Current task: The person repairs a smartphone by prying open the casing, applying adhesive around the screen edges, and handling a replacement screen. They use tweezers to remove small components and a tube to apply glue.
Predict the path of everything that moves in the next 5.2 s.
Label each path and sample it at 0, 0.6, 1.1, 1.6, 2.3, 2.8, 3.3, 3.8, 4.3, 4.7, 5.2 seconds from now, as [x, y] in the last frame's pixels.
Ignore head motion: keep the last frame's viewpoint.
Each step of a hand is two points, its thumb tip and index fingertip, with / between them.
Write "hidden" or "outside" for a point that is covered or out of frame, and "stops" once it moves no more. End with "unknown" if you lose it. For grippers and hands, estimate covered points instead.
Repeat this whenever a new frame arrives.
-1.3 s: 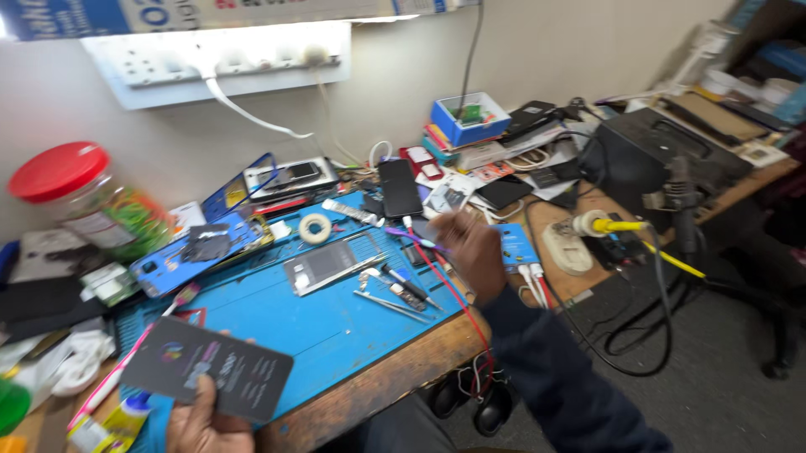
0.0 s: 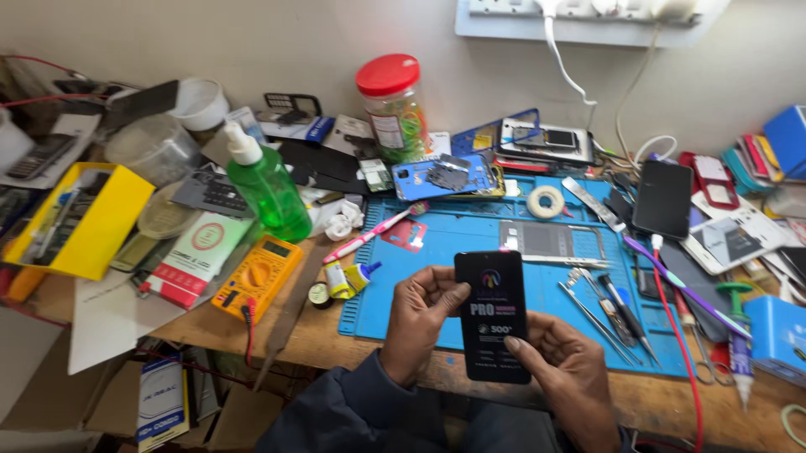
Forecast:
black smartphone with PRO screen film and exposed battery: [491, 316] [539, 313] [527, 322] [530, 321] [529, 333] [575, 326] [585, 300] [498, 319] stops
orange and white screen packet: hidden hidden hidden [441, 177] [460, 169] [534, 113] [497, 324] stops
blue opened phone with black patch: [443, 176] [443, 176] [468, 200] [464, 205] stops
left hand: [466, 286]/[470, 279] [446, 161]/[456, 152] [455, 229]/[464, 179] [452, 169]/[461, 168] [464, 143]/[464, 143] [508, 100]/[511, 91] [472, 270]/[484, 256] [452, 343]/[459, 291] [471, 373]/[472, 311] [461, 348]/[463, 297] [461, 343]/[463, 296]
right hand: [514, 346]/[512, 321] [558, 340]/[561, 315] [552, 348]/[555, 324] [554, 346]/[558, 324] [554, 355]/[558, 336] [584, 361]/[597, 340] [615, 342]/[627, 325] [524, 369]/[507, 336] [489, 382]/[507, 313] [514, 322]/[500, 295] [503, 313]/[477, 293]

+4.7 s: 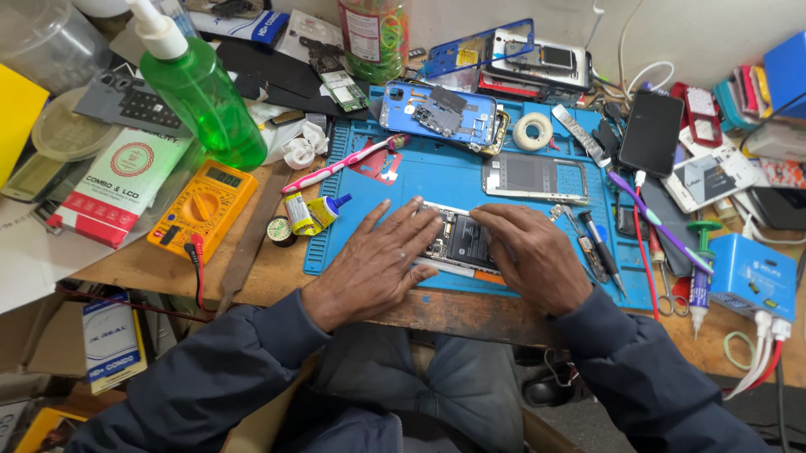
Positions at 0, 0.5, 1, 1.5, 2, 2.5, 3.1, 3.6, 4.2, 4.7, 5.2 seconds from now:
blue opened phone with black patch: [440, 113] [440, 113] [440, 113] [440, 113] [440, 113] [440, 113] [461, 124] [647, 122] [705, 136] [705, 143] [705, 143]
left hand: [434, 271]/[437, 218] [434, 267]/[437, 216] [433, 265]/[437, 217] [442, 269]/[444, 212] [457, 297]/[455, 232] [453, 266]/[462, 201] [412, 146]/[434, 78] [566, 149]/[576, 95] [625, 129]/[648, 88] [418, 139]/[455, 81] [421, 141]/[439, 93]
right hand: [491, 243]/[478, 215] [478, 234]/[452, 213] [475, 241]/[455, 212] [512, 227]/[493, 199] [472, 312]/[490, 236] [495, 290]/[520, 225] [541, 283]/[587, 230] [545, 287]/[596, 236] [556, 278]/[598, 230] [543, 276]/[581, 231] [539, 271]/[575, 230]

